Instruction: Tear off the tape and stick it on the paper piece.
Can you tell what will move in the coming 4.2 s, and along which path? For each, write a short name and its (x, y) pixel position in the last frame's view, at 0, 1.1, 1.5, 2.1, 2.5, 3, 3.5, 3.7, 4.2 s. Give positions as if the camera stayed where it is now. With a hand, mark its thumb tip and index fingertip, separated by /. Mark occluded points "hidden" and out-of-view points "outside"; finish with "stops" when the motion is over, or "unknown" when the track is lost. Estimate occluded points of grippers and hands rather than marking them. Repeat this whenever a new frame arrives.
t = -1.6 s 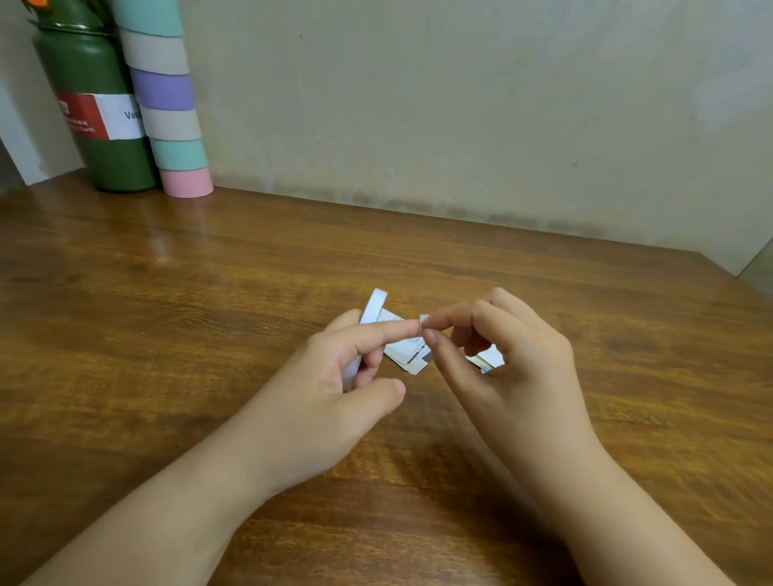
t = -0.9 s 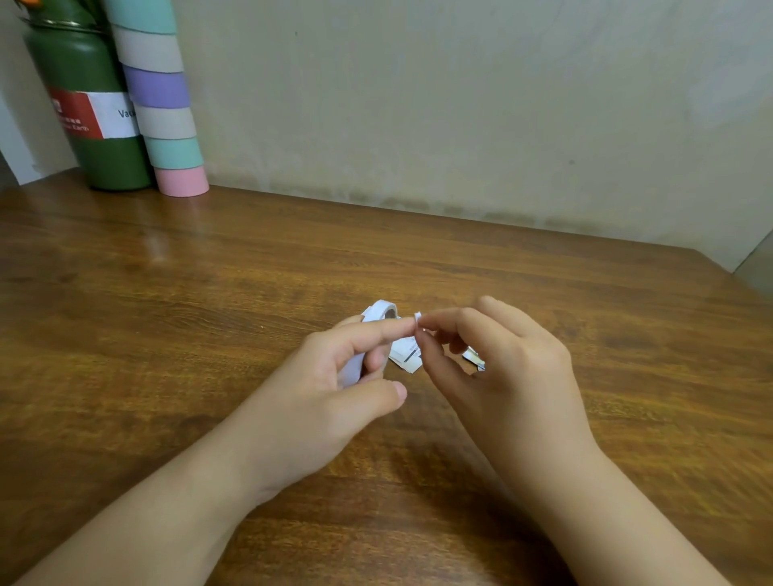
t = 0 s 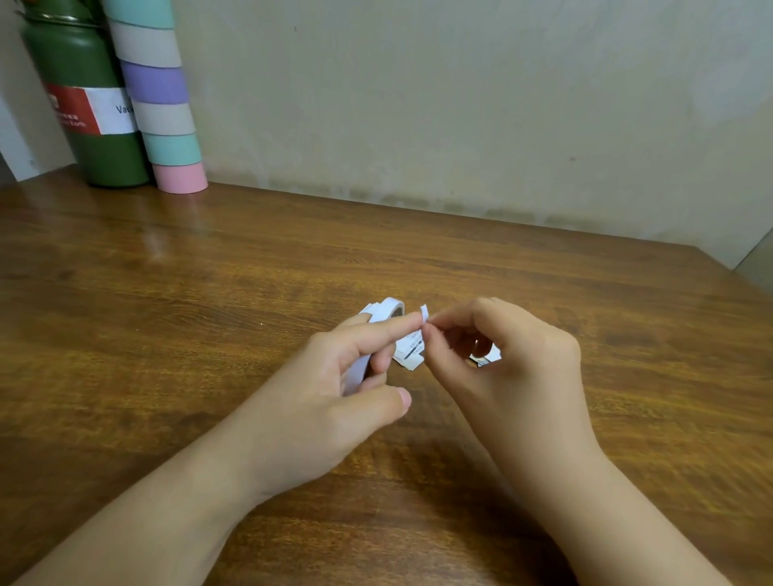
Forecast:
left hand: (415, 402)/(454, 311) (414, 396)/(451, 313) (410, 392)/(452, 318) (404, 389)/(449, 323) (401, 386)/(444, 329) (411, 397)/(457, 318) (424, 408)/(457, 316) (413, 394)/(452, 319) (418, 412)/(456, 319)
right hand: (431, 326)/(433, 332) (422, 337)/(418, 337) (422, 338)/(417, 340) (421, 339)/(414, 340) (423, 339)/(416, 340) (420, 333)/(426, 342) (431, 331)/(431, 336) (431, 332)/(427, 333) (437, 325)/(438, 332)

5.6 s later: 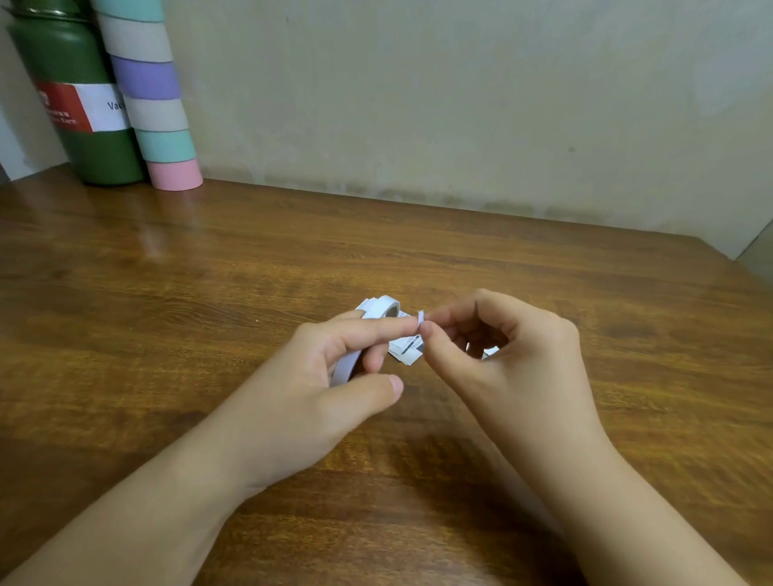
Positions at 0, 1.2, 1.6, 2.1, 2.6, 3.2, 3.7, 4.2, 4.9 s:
white tape roll: (361, 341) (367, 350) (370, 352) (370, 353) (370, 347) (377, 339) (375, 344) (371, 349) (368, 344)
left hand: (412, 389)/(450, 319) (410, 407)/(449, 317) (412, 413)/(450, 316) (413, 412)/(455, 322) (410, 404)/(452, 311) (412, 414)/(453, 320) (411, 409)/(457, 327) (411, 411)/(456, 320) (405, 397)/(451, 328)
right hand: (415, 329)/(424, 335) (423, 329)/(426, 333) (425, 332)/(428, 334) (436, 327)/(439, 338) (419, 323)/(427, 332) (419, 333)/(415, 334) (424, 333)/(419, 333) (418, 332)/(417, 332) (424, 333)/(420, 338)

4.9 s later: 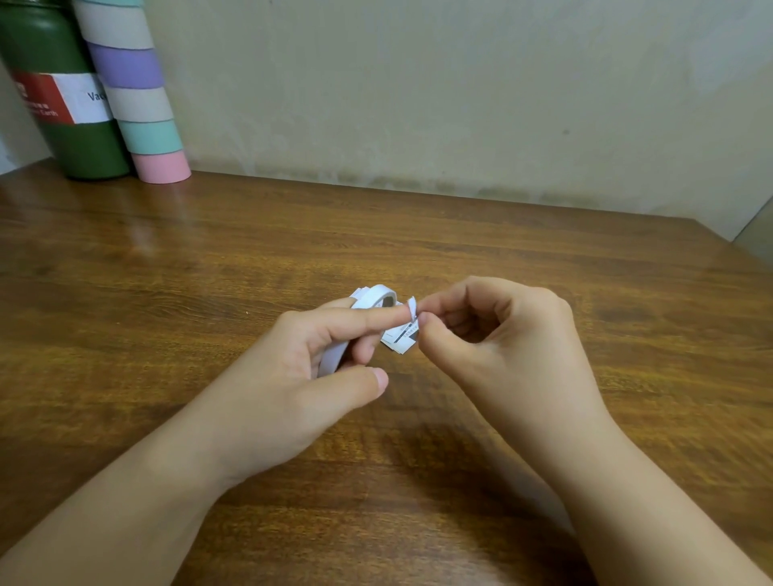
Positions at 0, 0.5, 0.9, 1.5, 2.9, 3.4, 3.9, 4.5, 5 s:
white tape roll: (354, 331) (356, 332) (357, 333) (368, 349) (352, 334) (346, 330) (315, 314) (301, 306) (302, 307)
small piece of clear adhesive tape: (412, 308) (410, 306) (412, 306) (410, 299) (415, 314) (411, 312) (377, 296) (363, 290) (363, 292)
small white tape backing strip: hidden hidden hidden hidden (423, 311) (467, 275) (509, 306) hidden hidden
printed paper piece with small dark logo: hidden hidden hidden hidden hidden (386, 317) (386, 317) (369, 315) (383, 305)
left hand: (392, 384)/(440, 313) (394, 387)/(445, 314) (392, 389)/(444, 308) (383, 383)/(436, 310) (398, 384)/(441, 321) (384, 370)/(430, 324) (360, 328)/(395, 299) (347, 316)/(378, 293) (342, 309)/(371, 293)
right hand: (413, 319)/(409, 325) (407, 320)/(409, 318) (423, 312)/(425, 318) (411, 315)/(423, 315) (426, 315)/(437, 321) (473, 274)/(468, 288) (515, 287)/(511, 302) (386, 330)/(371, 300) (402, 324)/(394, 290)

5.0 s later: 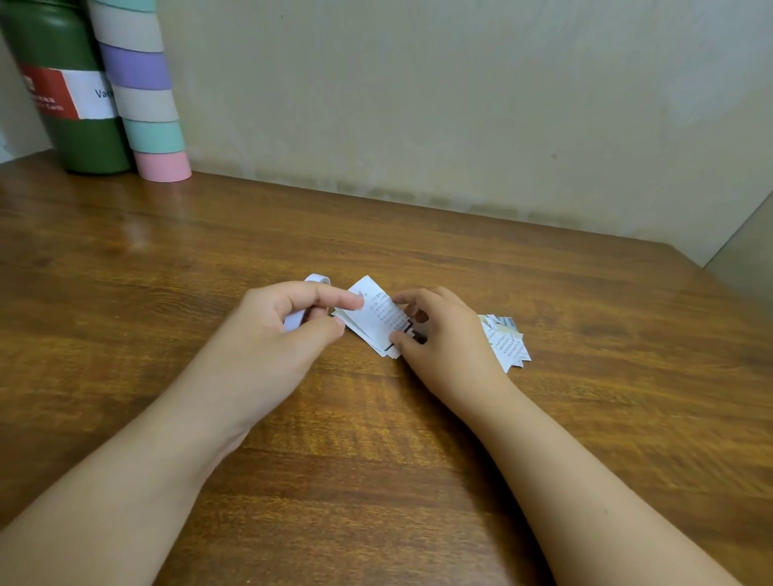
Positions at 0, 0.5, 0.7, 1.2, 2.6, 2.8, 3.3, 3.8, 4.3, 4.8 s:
white tape roll: (303, 308) (301, 308) (300, 308) (301, 308) (316, 313) (317, 314) (324, 310) (324, 333) (287, 364) (287, 364)
small piece of clear adhesive tape: (361, 297) (361, 298) (358, 298) (359, 296) (370, 321) (372, 322) (370, 339) (402, 368) (401, 378) (398, 390)
printed paper piece with small dark logo: (379, 311) (384, 301) (394, 292) (421, 271) (403, 399) stops
white paper piece with printed text: hidden hidden (378, 306) (397, 284) (387, 299) stops
white paper piece with printed text: hidden hidden (367, 304) (393, 284) (394, 292) stops
left hand: (340, 312)/(370, 298) (348, 316)/(368, 297) (340, 318)/(368, 295) (341, 316)/(370, 297) (356, 330)/(377, 330) (357, 337)/(380, 331) (349, 347)/(379, 343) (363, 341)/(383, 307) (348, 377)/(389, 391) (359, 397)/(394, 402)
right hand: (394, 330)/(388, 297) (403, 321)/(400, 305) (410, 316)/(402, 306) (419, 292)/(416, 329) (370, 319)/(356, 312) (367, 327)/(368, 333) (371, 342)/(371, 353) (431, 342)/(403, 374) (430, 352)/(401, 381) (422, 365)/(395, 390)

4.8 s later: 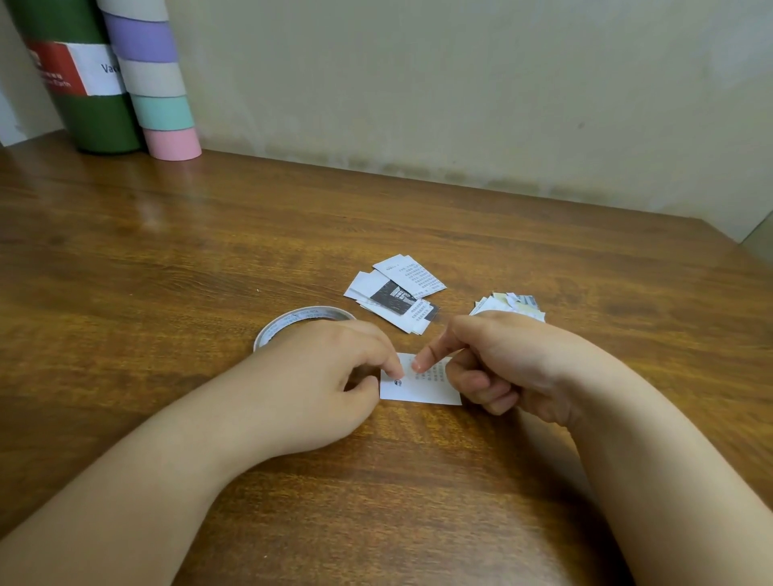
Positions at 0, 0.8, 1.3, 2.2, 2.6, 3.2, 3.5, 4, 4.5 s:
white paper piece with printed text: (408, 277) (408, 277) (408, 277) (408, 277) (408, 277) (397, 268) (396, 255) (424, 346) (424, 358)
left hand: (375, 376)/(411, 381) (380, 380)/(423, 380) (386, 372)/(429, 370) (388, 380)/(431, 372) (384, 381)/(408, 387) (396, 379)/(421, 375) (396, 379)/(420, 372) (402, 399)/(430, 375) (391, 390)/(411, 381)
right hand: (440, 343)/(412, 369) (442, 345)/(417, 380) (442, 334)/(423, 371) (461, 353)/(416, 368) (462, 339)/(437, 344) (393, 278)/(424, 276) (400, 266)/(413, 256) (431, 340)/(442, 356) (428, 348)/(445, 361)

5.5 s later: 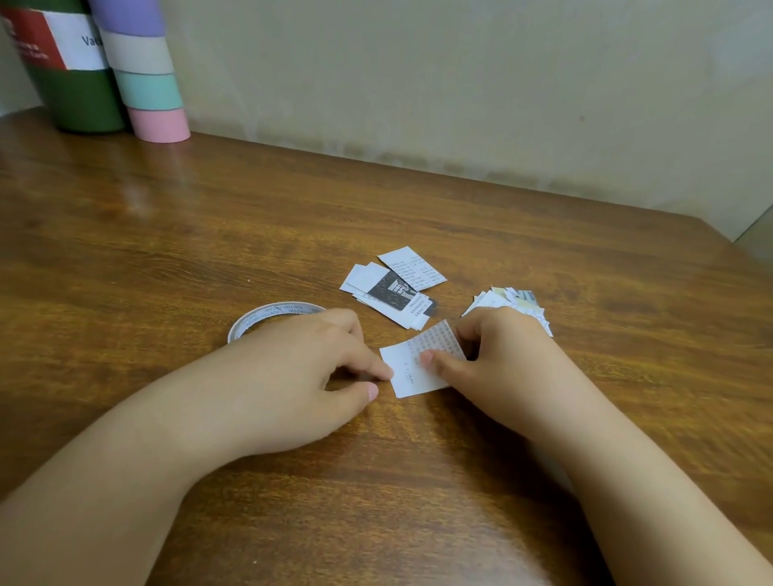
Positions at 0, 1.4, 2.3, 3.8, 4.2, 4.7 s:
printed paper piece with small dark logo: (422, 361) (423, 366) (422, 348) (420, 299) (425, 315) (412, 383)
white paper piece with printed text: (423, 359) (425, 366) (423, 347) (420, 297) (426, 314) (413, 383)
left hand: (387, 377)/(413, 364) (385, 371)/(413, 367) (389, 355)/(394, 370) (386, 289)/(375, 319) (391, 302)/(376, 330) (393, 365)/(372, 371)
right hand: (423, 343)/(445, 362) (451, 347)/(458, 362) (439, 330)/(456, 343) (441, 294)/(469, 299) (408, 304)/(401, 315) (401, 361)/(436, 381)

